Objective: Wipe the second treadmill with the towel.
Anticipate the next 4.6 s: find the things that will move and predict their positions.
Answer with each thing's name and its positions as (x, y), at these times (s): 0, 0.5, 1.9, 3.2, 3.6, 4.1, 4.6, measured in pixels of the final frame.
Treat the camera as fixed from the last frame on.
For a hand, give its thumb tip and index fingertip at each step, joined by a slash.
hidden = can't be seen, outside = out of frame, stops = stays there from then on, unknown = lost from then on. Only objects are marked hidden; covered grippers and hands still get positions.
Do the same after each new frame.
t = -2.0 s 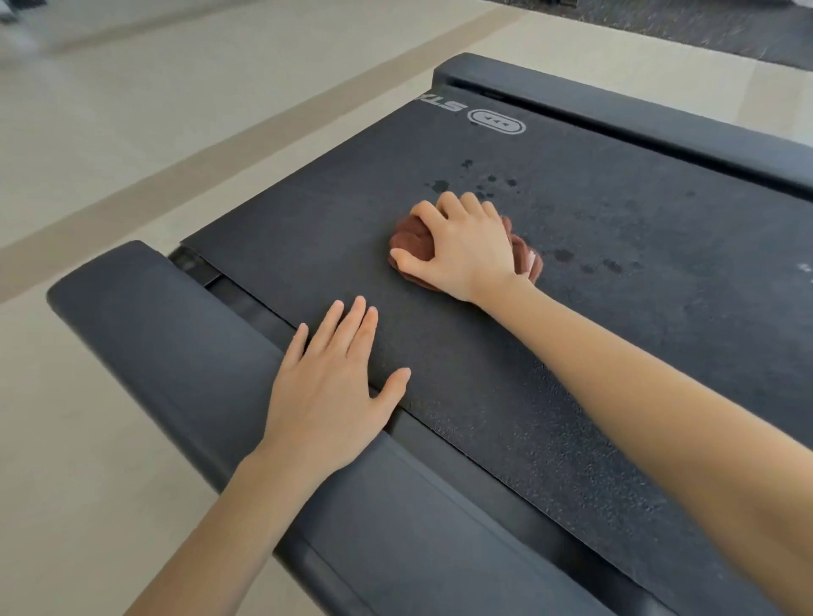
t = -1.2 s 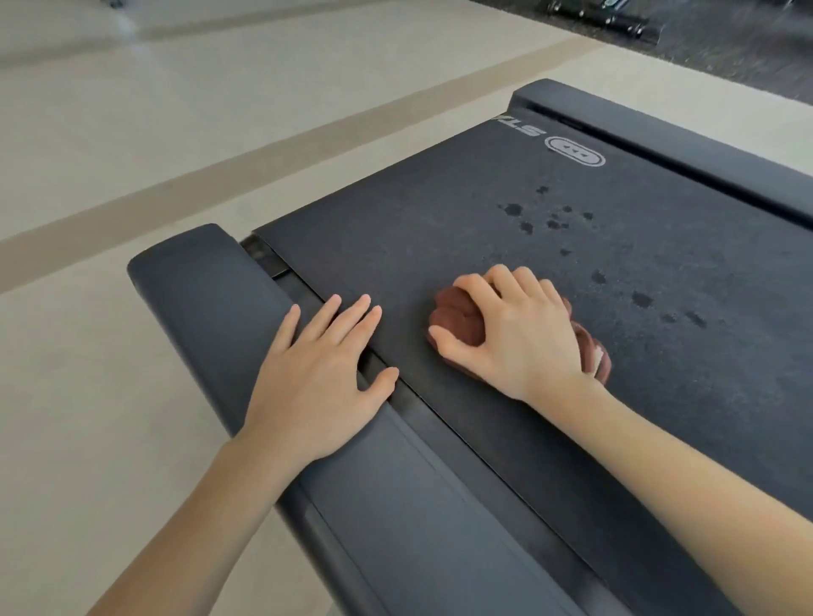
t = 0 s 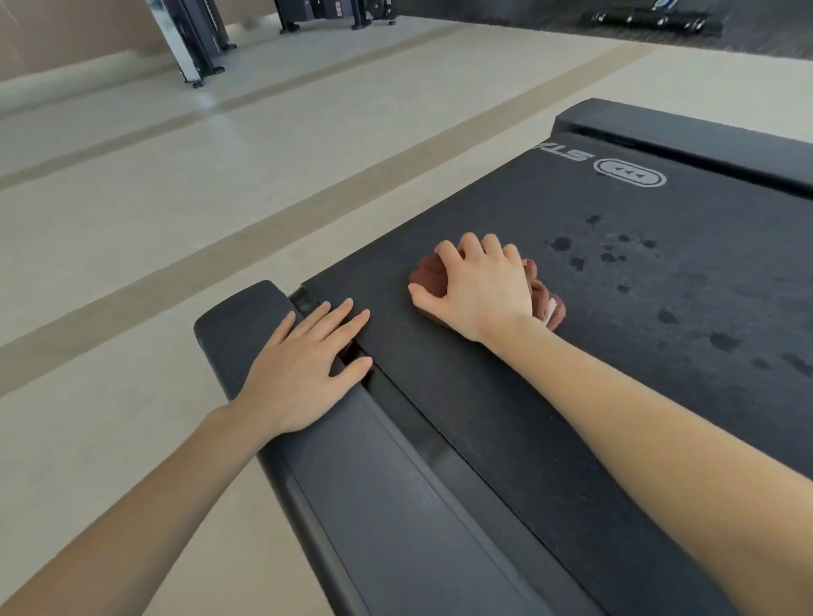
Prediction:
brown towel: (483, 290) (516, 465) (377, 244) (502, 218) (436, 293) (386, 309) (510, 205)
left hand: (368, 351)/(369, 301) (324, 309)/(351, 263) (273, 315)/(289, 275) (374, 266)/(409, 242) (360, 261)/(409, 248) (351, 261)/(391, 240) (355, 225)/(395, 231)
right hand: (414, 279)/(446, 250) (445, 452)/(482, 406) (327, 241)/(356, 223) (459, 194)/(498, 188) (420, 257)/(471, 268) (378, 269)/(428, 285) (484, 178)/(527, 182)

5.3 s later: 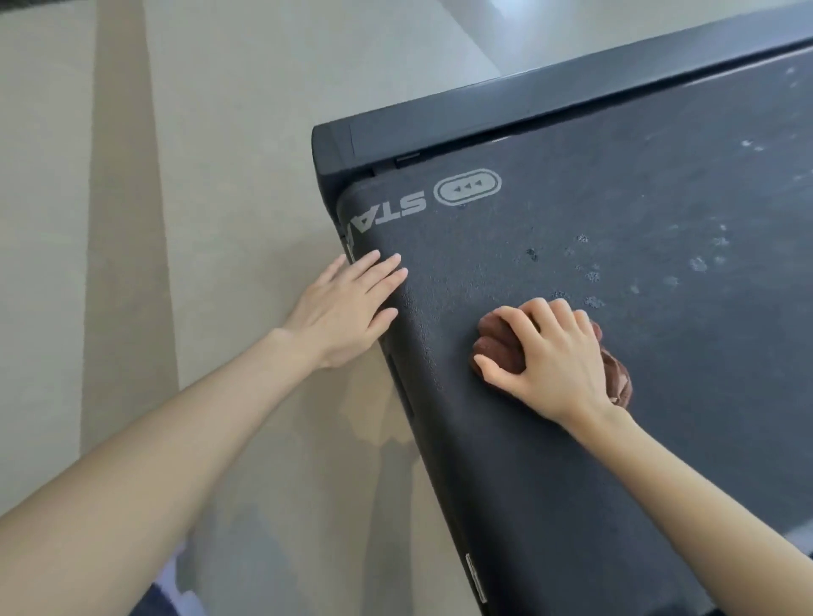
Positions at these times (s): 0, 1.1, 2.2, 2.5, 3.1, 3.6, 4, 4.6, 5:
brown towel: (546, 362) (486, 353) (420, 320) (417, 207) (426, 320) (499, 189) (484, 373) (627, 233) (517, 340)
left hand: (396, 306)/(406, 261) (437, 276)/(469, 255) (361, 170)/(386, 150) (363, 167)/(387, 147) (410, 204)/(427, 169) (406, 206)/(423, 175) (422, 227)/(446, 190) (458, 255)/(487, 221) (456, 255)/(487, 223)
right hand: (482, 352)/(504, 322) (439, 327)/(478, 310) (383, 299)/(420, 284) (370, 187)/(410, 177) (383, 295)/(422, 282) (459, 159)/(495, 151) (441, 340)/(484, 325) (585, 196)/(633, 195) (466, 305)/(519, 297)

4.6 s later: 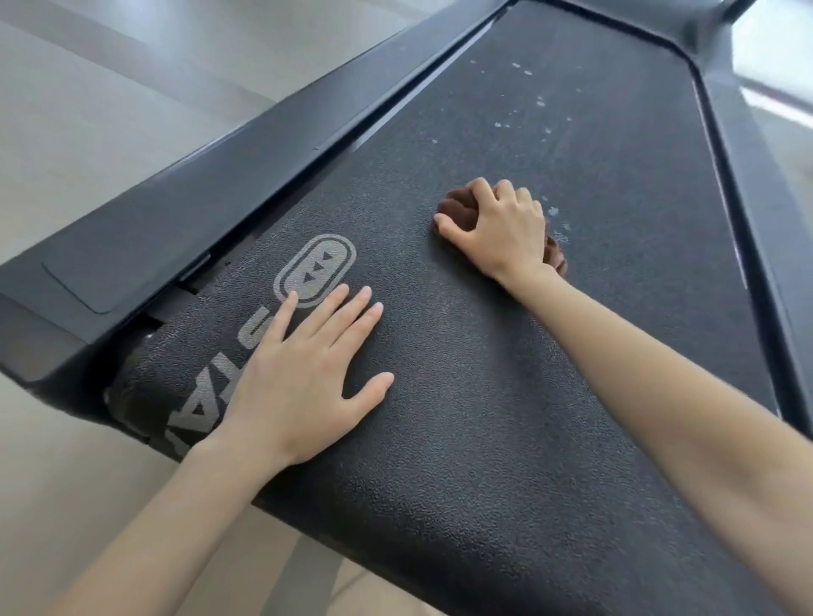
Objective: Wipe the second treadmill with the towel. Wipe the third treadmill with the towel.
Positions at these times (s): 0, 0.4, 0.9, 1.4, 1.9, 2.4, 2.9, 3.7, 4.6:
brown towel: (495, 235) (533, 426) (437, 242) (352, 269) (317, 449) hidden hidden hidden hidden
left hand: (390, 369)/(378, 297) (391, 371)/(379, 299) (359, 389)/(350, 325) (235, 437)/(242, 371) unknown
right hand: (439, 215)/(473, 196) (447, 426)/(480, 367) (370, 228)/(409, 206) (273, 261)/(326, 236) (140, 481)/(257, 386) unknown

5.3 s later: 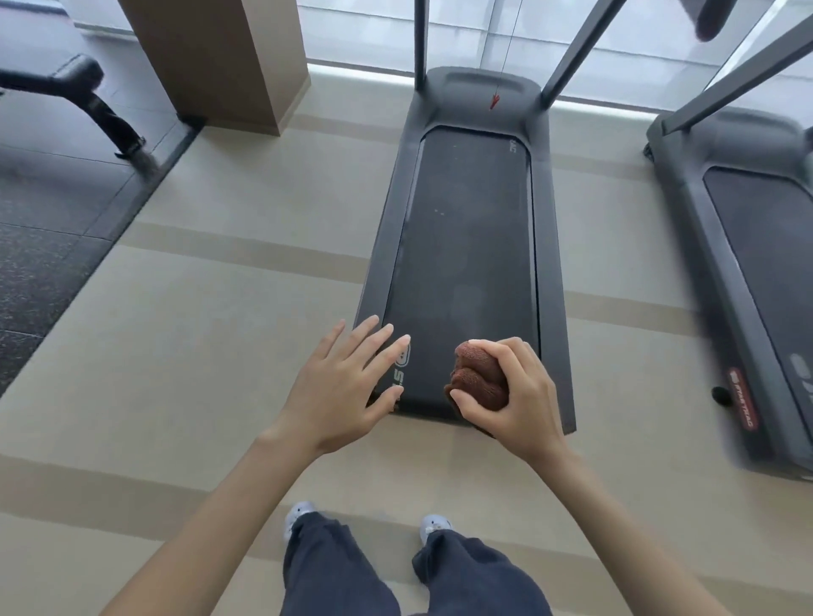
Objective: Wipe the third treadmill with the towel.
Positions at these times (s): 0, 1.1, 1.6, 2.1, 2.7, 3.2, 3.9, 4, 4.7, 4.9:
brown towel: (486, 381) (308, 213) (280, 151) (196, 68) (245, 28) outside outside outside outside outside
left hand: (398, 384)/(400, 340) (239, 209)/(248, 184) (233, 166)/(245, 157) (176, 76)/(191, 67) (223, 36)/(236, 29) (263, 2)/outside outside outside outside outside
right hand: (454, 387)/(467, 348) (286, 208)/(310, 197) (259, 144)/(286, 143) (177, 57)/(210, 65) (231, 15)/(257, 28) outside outside outside outside outside

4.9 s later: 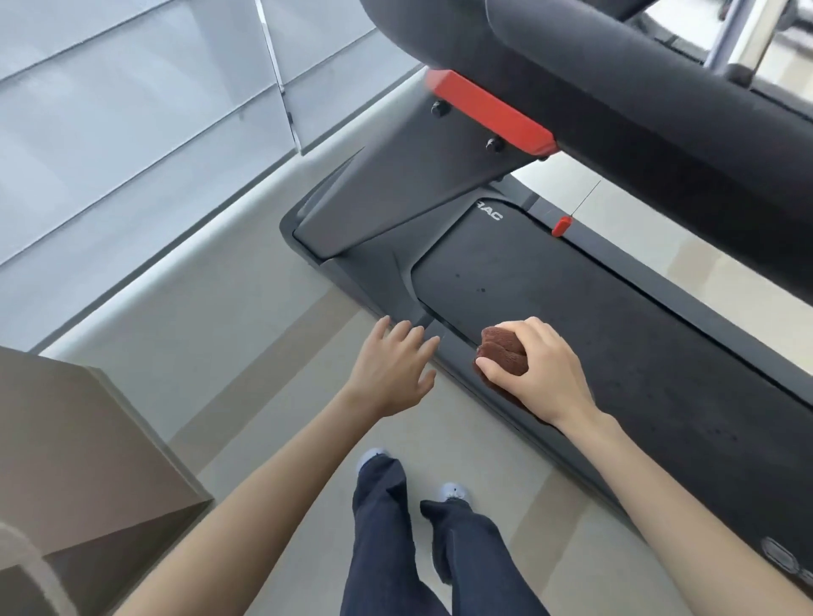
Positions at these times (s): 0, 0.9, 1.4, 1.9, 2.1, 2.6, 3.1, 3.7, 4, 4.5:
brown towel: (507, 358) (462, 344) (463, 332) (458, 287) (459, 281) (457, 266) (463, 300) (468, 315) (478, 286) (473, 315)
left hand: (433, 366)/(434, 331) (428, 349)/(429, 334) (430, 325)/(429, 310) (426, 300)/(427, 285) stops
right hand: (478, 359)/(492, 335) (445, 341)/(454, 333) (447, 332)/(454, 312) (445, 285)/(450, 272) (446, 278)/(450, 265) (446, 267)/(448, 258) (447, 300)/(445, 286) (456, 309)/(456, 303) (469, 273)/(467, 266) (458, 306)/(460, 302)

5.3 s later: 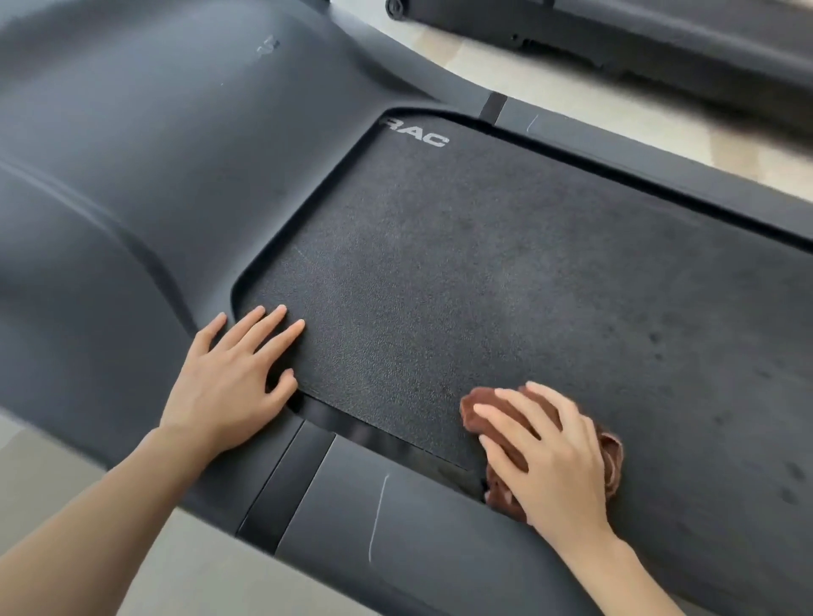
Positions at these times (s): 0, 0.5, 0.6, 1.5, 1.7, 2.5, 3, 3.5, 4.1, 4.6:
brown towel: (539, 451) (550, 406) (594, 475) (575, 343) (655, 496) (694, 481) (706, 403) outside (807, 482) outside
left hand: (291, 370)/(296, 328) (436, 402)/(423, 346) (473, 399)/(471, 349) (474, 380)/(471, 340) (474, 381)/(470, 342) (462, 377)/(471, 337) (628, 457)/(609, 393) (617, 451)/(609, 396) (729, 458)/(705, 396) (759, 479)/(713, 412)
right hand: (488, 428)/(482, 408) (513, 378)/(512, 359) (551, 442)/(547, 417) (544, 315)/(540, 302) (605, 456)/(595, 430) (652, 441)/(647, 417) (681, 361)/(674, 349) (766, 539)/(763, 513) (779, 436)/(769, 417) outside/(812, 476)

